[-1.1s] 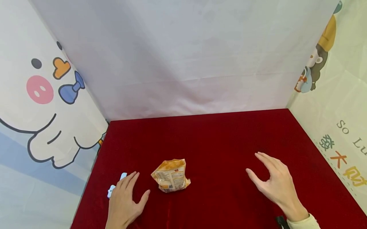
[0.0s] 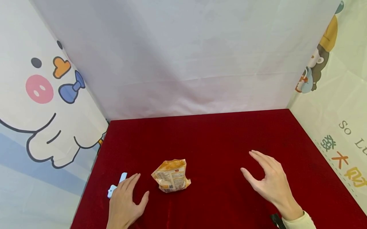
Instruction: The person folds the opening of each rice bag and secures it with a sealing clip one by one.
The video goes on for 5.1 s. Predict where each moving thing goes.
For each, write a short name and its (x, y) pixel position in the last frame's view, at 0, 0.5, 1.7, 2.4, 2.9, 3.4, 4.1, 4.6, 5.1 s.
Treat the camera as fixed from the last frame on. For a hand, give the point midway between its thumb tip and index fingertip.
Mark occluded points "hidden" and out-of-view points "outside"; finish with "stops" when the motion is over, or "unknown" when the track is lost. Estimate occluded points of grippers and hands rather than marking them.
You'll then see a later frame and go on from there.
right hand: (240, 159) (237, 159) (223, 161) (216, 162) (212, 164) (207, 165) (201, 166) (198, 167) (195, 166)

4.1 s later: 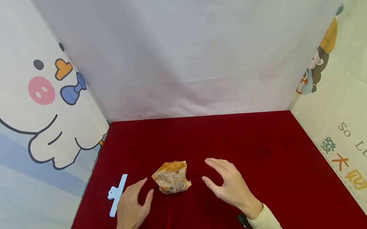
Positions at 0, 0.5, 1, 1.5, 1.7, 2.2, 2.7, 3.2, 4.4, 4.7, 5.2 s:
right hand: (201, 167) (199, 169) (196, 168) (194, 168) (193, 167) (191, 164) (186, 163) (185, 163) (174, 166) (172, 166) (171, 163)

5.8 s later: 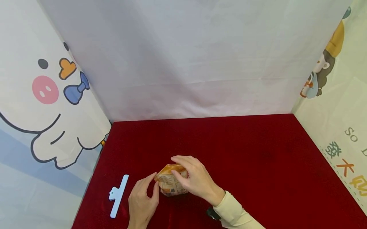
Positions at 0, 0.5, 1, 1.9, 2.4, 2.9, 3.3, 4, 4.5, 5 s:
left hand: (156, 173) (157, 173) (158, 171) (160, 170) (161, 169) (163, 168) stops

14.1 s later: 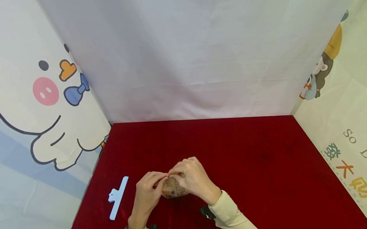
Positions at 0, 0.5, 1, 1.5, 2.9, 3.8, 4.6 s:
left hand: (166, 172) (164, 174) (161, 175) (160, 176) (153, 180) (147, 180) (144, 179)

